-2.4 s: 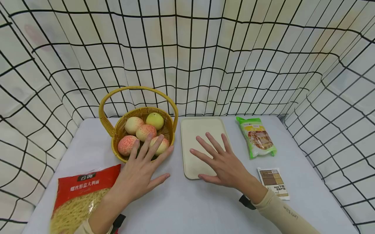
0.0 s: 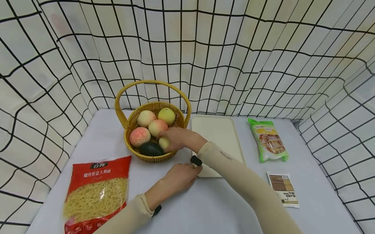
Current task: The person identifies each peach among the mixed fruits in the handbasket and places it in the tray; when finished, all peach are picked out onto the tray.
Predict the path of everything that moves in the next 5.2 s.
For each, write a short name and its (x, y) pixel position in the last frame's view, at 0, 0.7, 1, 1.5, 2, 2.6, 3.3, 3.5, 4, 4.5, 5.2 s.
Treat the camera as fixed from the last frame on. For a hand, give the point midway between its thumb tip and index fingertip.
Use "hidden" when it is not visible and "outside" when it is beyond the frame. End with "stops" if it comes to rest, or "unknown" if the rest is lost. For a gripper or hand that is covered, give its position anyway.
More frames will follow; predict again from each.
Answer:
pink and cream peach: (166, 142) (165, 143) (166, 141) (170, 135) (175, 135) (181, 134) (193, 135) (196, 134) (205, 134) (211, 134) (215, 137)
right hand: (156, 145) (155, 146) (156, 143) (158, 137) (162, 137) (168, 135) (179, 136) (183, 135) (191, 135) (198, 135) (202, 138)

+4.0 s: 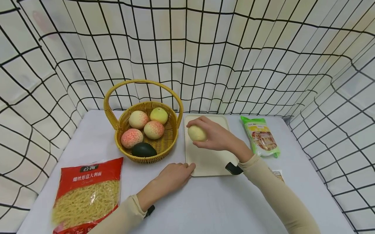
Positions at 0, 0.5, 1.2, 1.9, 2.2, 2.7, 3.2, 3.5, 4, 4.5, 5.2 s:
pink and cream peach: (197, 133) (204, 133) (208, 136) (208, 137) (207, 137) (206, 138) (206, 139) (205, 140) (204, 141) (203, 140) (201, 140)
right hand: (184, 135) (190, 135) (194, 137) (194, 138) (194, 138) (193, 139) stops

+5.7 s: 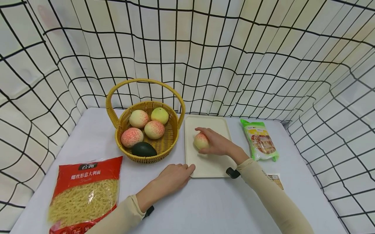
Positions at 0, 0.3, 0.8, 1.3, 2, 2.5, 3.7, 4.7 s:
right hand: (190, 140) (189, 138) (184, 137) (178, 139) (169, 139) (161, 137) (143, 128) (140, 131)

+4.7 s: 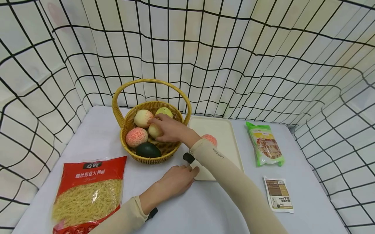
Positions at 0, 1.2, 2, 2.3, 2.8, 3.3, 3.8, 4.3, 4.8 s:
pink and cream peach: (156, 131) (156, 133) (155, 133) (156, 133) (158, 133) (161, 135) (160, 135) (164, 137) (168, 137)
right hand: (145, 131) (145, 134) (144, 135) (144, 135) (146, 135) (150, 136) (147, 137) (150, 139) (155, 139)

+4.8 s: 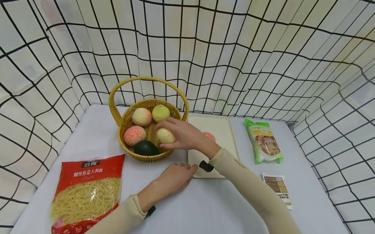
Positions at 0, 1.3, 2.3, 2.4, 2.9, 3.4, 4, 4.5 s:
pink and cream peach: (166, 135) (186, 135) (198, 132) (200, 132) (202, 131) (208, 130) (220, 132) (226, 133)
right hand: (152, 137) (171, 137) (184, 133) (185, 133) (187, 132) (193, 131) (205, 132) (211, 133)

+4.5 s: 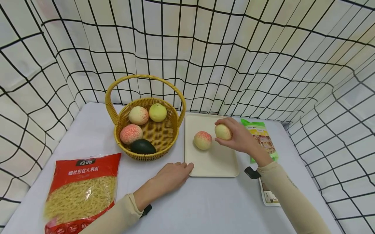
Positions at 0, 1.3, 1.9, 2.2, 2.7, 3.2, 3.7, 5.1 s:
pink and cream peach: (223, 132) (224, 139) (222, 141) (222, 143) (222, 143) (220, 143) (220, 144) hidden
right hand: (208, 132) (210, 138) (210, 142) (210, 144) (209, 143) (208, 141) (207, 141) (189, 133)

